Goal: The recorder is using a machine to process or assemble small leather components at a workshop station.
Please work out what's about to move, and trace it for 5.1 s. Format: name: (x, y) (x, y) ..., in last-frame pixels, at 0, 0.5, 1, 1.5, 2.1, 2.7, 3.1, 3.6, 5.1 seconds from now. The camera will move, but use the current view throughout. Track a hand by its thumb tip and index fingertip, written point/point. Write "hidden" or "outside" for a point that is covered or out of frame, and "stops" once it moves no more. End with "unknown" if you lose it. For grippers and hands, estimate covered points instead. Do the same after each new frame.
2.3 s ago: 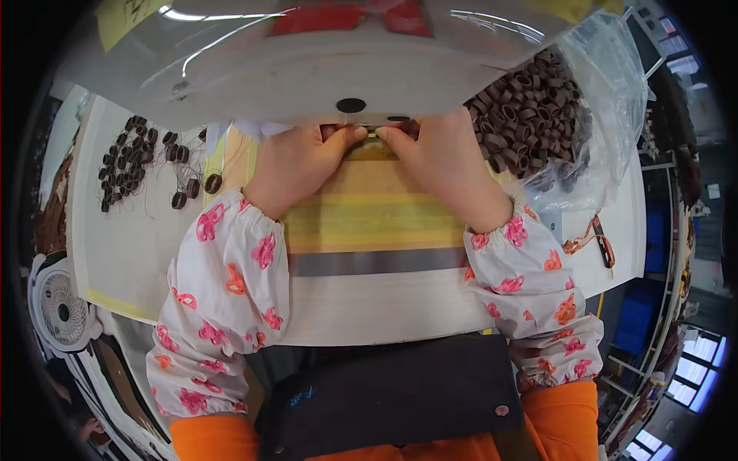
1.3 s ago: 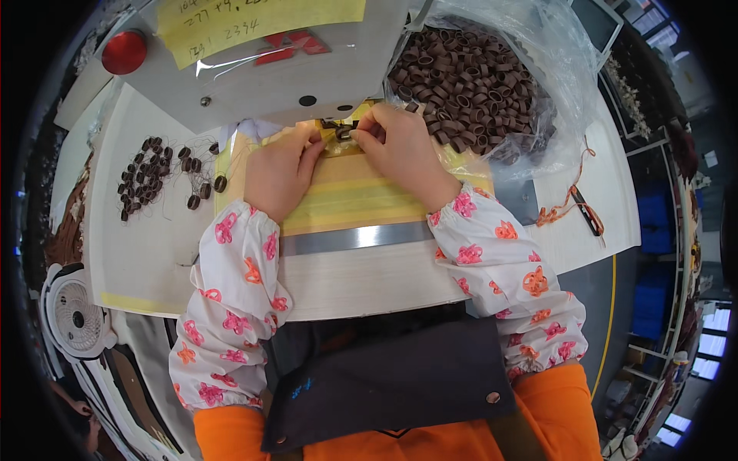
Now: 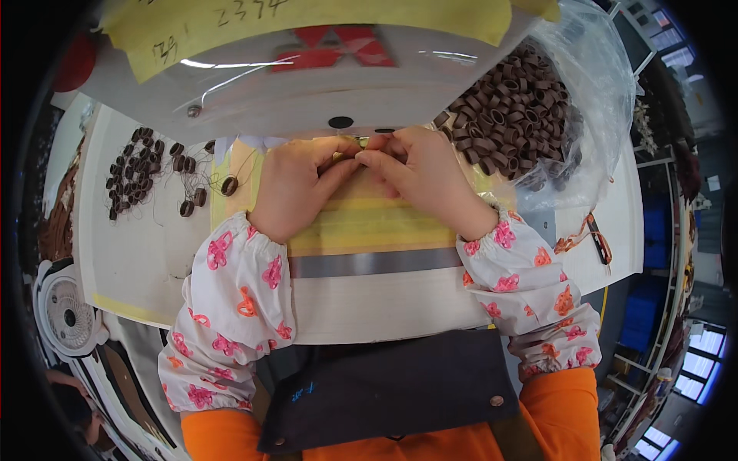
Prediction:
brown leather loop: (359, 156) (368, 142) (369, 144) (369, 146) (361, 141) (315, 160) (269, 175) (220, 194) (220, 194)
brown leather loop: hidden hidden hidden hidden hidden hidden (437, 120) (406, 129) (353, 166)
left hand: (353, 166)/(355, 148) (361, 147)/(337, 155) (362, 144)/(339, 151) (357, 145)/(344, 143) (352, 141)/(337, 150) (304, 172)/(283, 191) (247, 164)/(243, 153) (344, 147)/(330, 132) (365, 175)/(356, 166)
right hand: (370, 159)/(380, 155) (383, 147)/(389, 142) (388, 141)/(393, 138) (386, 140)/(395, 139) (380, 141)/(390, 138) (398, 141)/(407, 135) (450, 117)/(439, 111) (415, 135)/(401, 119) (370, 177)/(371, 167)

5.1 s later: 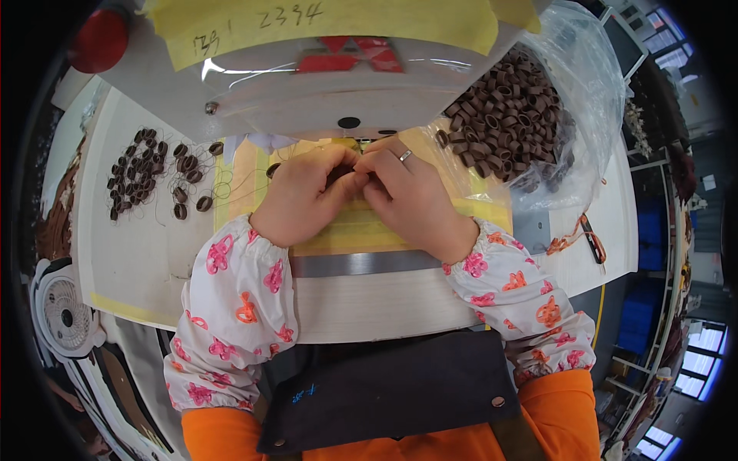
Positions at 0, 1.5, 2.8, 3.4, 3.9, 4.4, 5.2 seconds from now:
brown leather loop: (353, 171) (364, 146) hidden hidden hidden hidden hidden
brown leather loop: hidden hidden (372, 174) (364, 167) (364, 149) stops
left hand: (364, 178)/(355, 170) (353, 146)/(342, 146) (358, 192)/(363, 189) (353, 172)/(353, 164) (353, 161)/(340, 155) (361, 146)/(339, 153) (348, 147)/(338, 155)
right hand: (369, 181)/(370, 171) (384, 144)/(394, 143) (363, 167)/(373, 158) (371, 171)/(384, 167) (378, 155)/(386, 149) (384, 148)/(389, 145) (376, 145)/(385, 141)

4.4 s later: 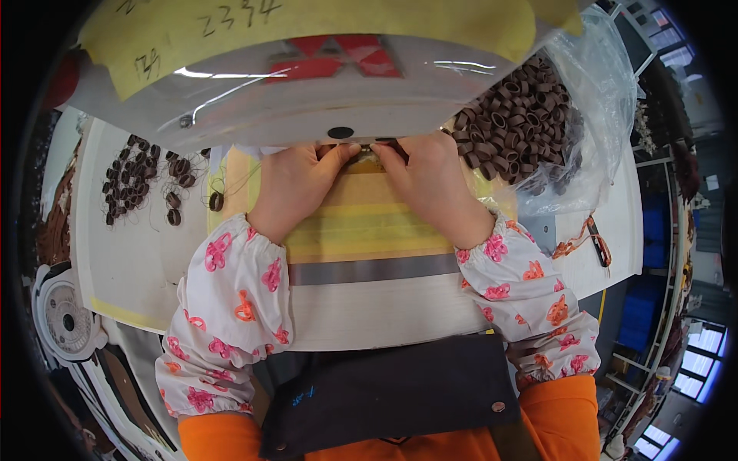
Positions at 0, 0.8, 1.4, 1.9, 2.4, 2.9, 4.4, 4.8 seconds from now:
brown leather loop: (366, 148) (359, 146) (363, 139) (263, 180) (217, 181) stops
brown leather loop: hidden hidden hidden (460, 140) (420, 144) (379, 164) (364, 144) (364, 141)
left hand: (360, 145)/(337, 152) (346, 146)/(336, 154) (351, 141)/(335, 142) (250, 178)/(238, 193) (348, 159)/(337, 135) (364, 170)/(345, 159) (355, 152)/(341, 145) (352, 144)/(340, 145)
right hand: (384, 147)/(389, 144) (376, 144)/(385, 140) (374, 141)/(384, 137) (465, 148)/(470, 137) (418, 149)/(422, 137) (384, 174)/(380, 146) (383, 150)/(385, 145) (385, 142)/(386, 140)

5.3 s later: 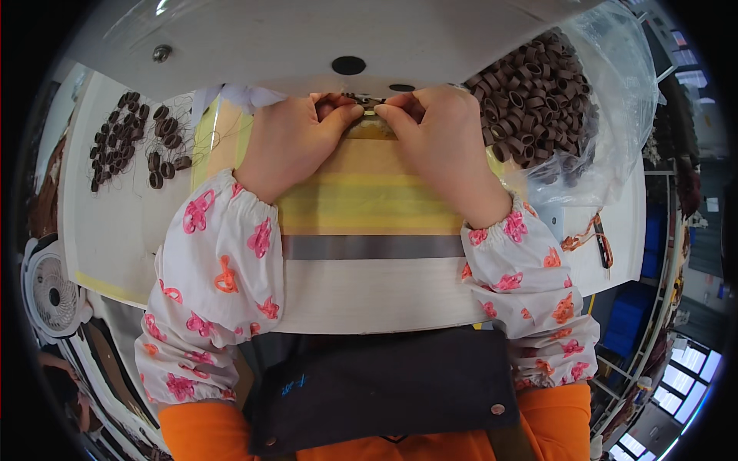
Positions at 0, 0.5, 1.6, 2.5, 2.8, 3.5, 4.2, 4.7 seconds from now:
brown leather loop: hidden hidden (385, 151) (367, 119) (369, 111) (370, 109) (368, 107) (317, 133)
left hand: (353, 110)/(340, 110) (350, 109)/(336, 111) (353, 159)/(369, 150) (353, 122)/(349, 112) (361, 111)/(336, 127) (363, 110)/(338, 121) (354, 108)/(334, 118) (309, 140)/(283, 157)
right hand: (388, 110)/(403, 109) (385, 108)/(404, 106) (373, 139)/(380, 133) (381, 124)/(389, 116) (390, 113)/(395, 110) (391, 111)/(402, 106) (383, 112)/(397, 106) (420, 120)/(434, 112)

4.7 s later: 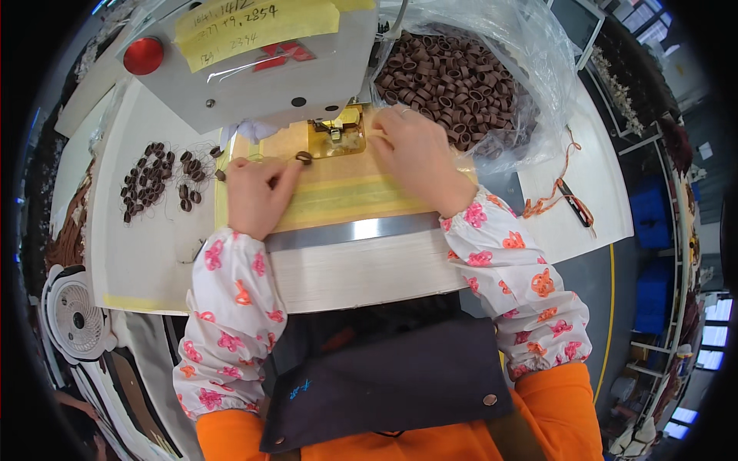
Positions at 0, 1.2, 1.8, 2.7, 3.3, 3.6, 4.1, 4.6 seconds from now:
brown leather loop: (303, 158) (258, 154) stops
brown leather loop: hidden (377, 141) (362, 146) (332, 175) (326, 175) (326, 172) (329, 173) (336, 163)
left hand: (300, 166)/(282, 182) (324, 156)/(323, 152) (326, 163)/(326, 159) (336, 177)/(332, 173) (335, 186)/(330, 176) (335, 180)/(333, 174) (338, 183)/(336, 172) (338, 174)/(334, 171)
right hand: (377, 137)/(385, 129) (363, 149)/(354, 139) (360, 152)/(349, 131) (338, 182)/(338, 170) (346, 187)/(341, 175) (351, 184)/(346, 173) (349, 185)/(343, 174) (351, 173)/(344, 163)

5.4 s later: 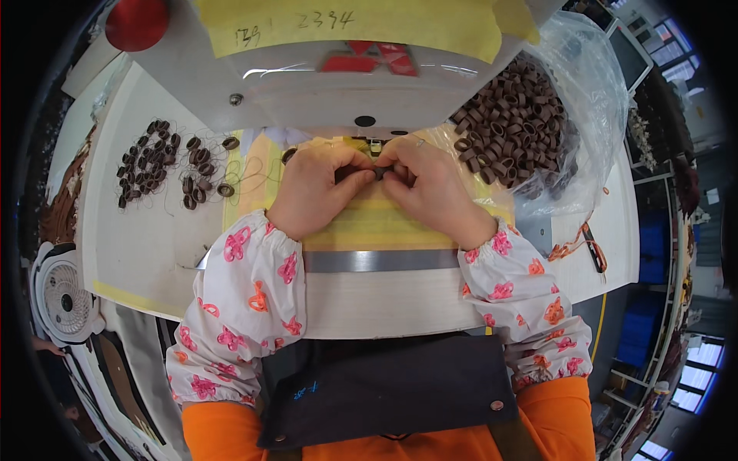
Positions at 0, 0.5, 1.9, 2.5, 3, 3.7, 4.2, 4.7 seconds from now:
brown leather loop: (379, 173) (364, 181) (375, 145) (372, 144) (375, 143) hidden hidden hidden
brown leather loop: hidden hidden hidden hidden hidden (395, 171) (380, 168) (375, 150)
left hand: (367, 176)/(362, 166) (374, 186)/(366, 180) (367, 148)/(347, 152) (366, 144)/(348, 148) (364, 145)/(344, 150) (365, 192)/(377, 183) (364, 176)/(370, 160) (366, 160)/(355, 153)
right hand: (391, 175)/(391, 166) (376, 195)/(376, 181) (391, 147)/(394, 144) (387, 147)/(402, 145) (387, 145)/(401, 145) (385, 174)/(390, 166) (382, 176)/(383, 168) (389, 157)/(396, 152)

